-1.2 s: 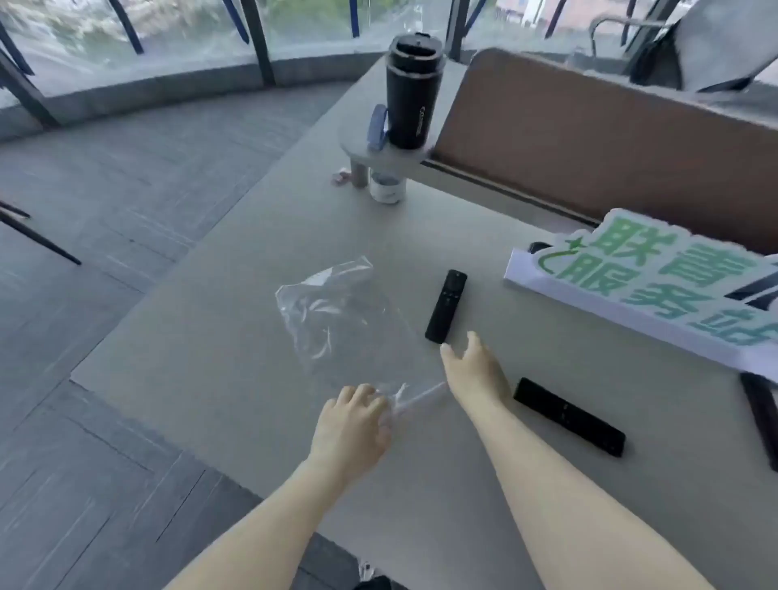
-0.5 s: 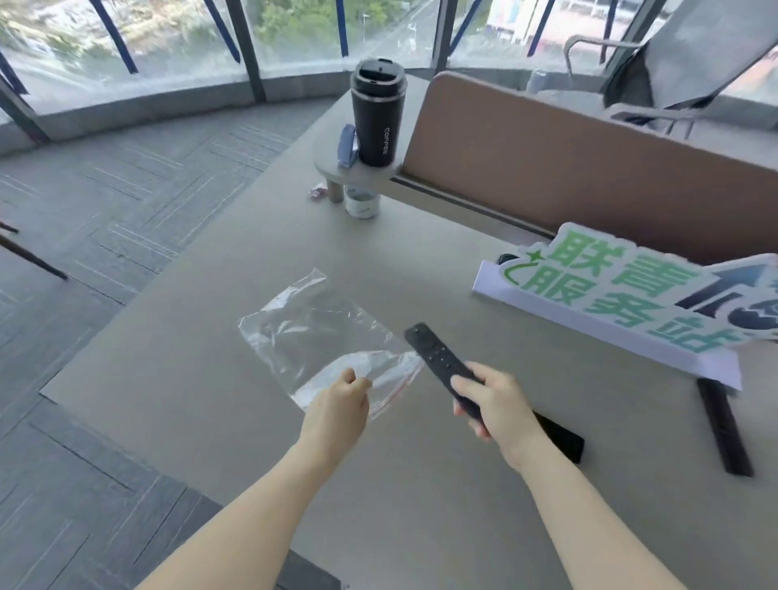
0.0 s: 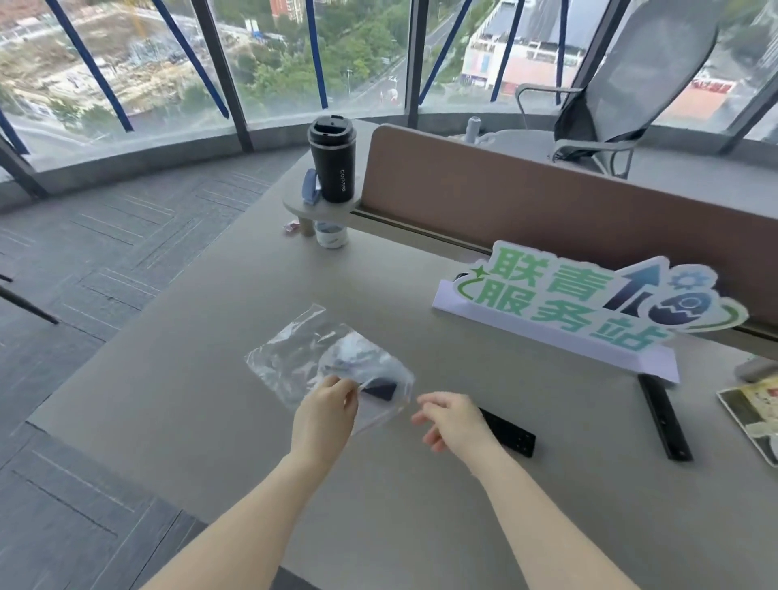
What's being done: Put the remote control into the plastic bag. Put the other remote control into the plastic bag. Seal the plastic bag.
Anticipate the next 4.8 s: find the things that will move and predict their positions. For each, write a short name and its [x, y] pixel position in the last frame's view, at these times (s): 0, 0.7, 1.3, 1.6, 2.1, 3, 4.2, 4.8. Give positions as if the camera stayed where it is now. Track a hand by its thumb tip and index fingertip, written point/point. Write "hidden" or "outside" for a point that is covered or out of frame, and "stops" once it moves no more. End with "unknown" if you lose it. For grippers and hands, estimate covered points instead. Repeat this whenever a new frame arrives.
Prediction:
clear zip plastic bag: [328, 365] [332, 384] [369, 389] [450, 403] [444, 400] [436, 398] [554, 363] [525, 400]
black remote control: [501, 431] [435, 442] [366, 389] hidden hidden hidden hidden hidden
long black remote control: [665, 416] [665, 416] [665, 416] [663, 416] [597, 454] [470, 443] [545, 393] [482, 430]
left hand: [349, 394]/[350, 404] [385, 396]/[388, 404] [448, 393]/[454, 394] [521, 393]/[528, 395] [512, 387]/[515, 401] [473, 381]/[477, 391] [480, 314]/[494, 310] [534, 306]/[551, 290]
right hand: [428, 407]/[414, 403] [444, 473]/[451, 458] [626, 442]/[633, 425] [656, 447]/[684, 447] [649, 478]/[622, 479] [485, 430]/[484, 425] [686, 323]/[660, 311] [549, 320]/[552, 315]

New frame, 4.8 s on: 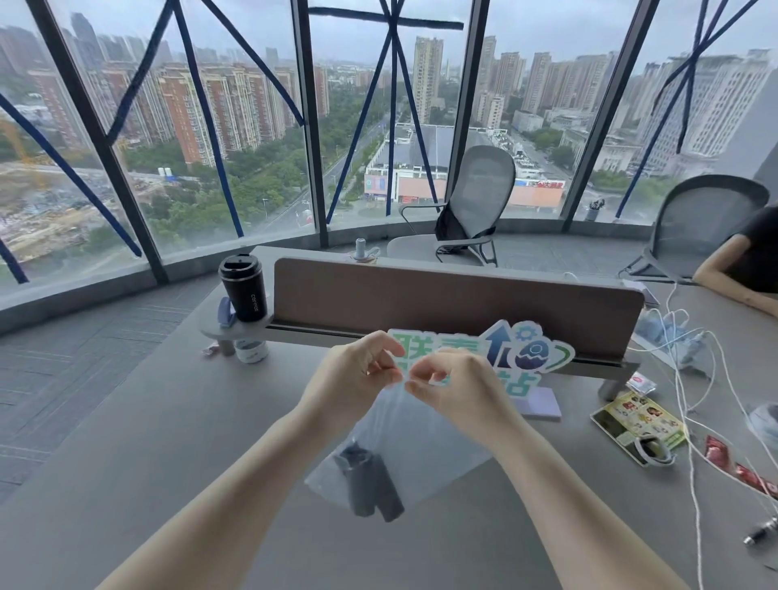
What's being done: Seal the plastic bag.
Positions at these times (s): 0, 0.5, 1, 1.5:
clear zip plastic bag: [401, 448] [412, 449] [392, 433] [350, 416]
long black remote control: [383, 487] [407, 485] [392, 480] [348, 456]
left hand: [395, 375]/[401, 361] [388, 390]/[388, 389] [362, 358]/[366, 369] [290, 352]/[293, 358]
right hand: [404, 382]/[408, 378] [397, 387]/[400, 398] [434, 374]/[440, 383] [429, 384]/[436, 395]

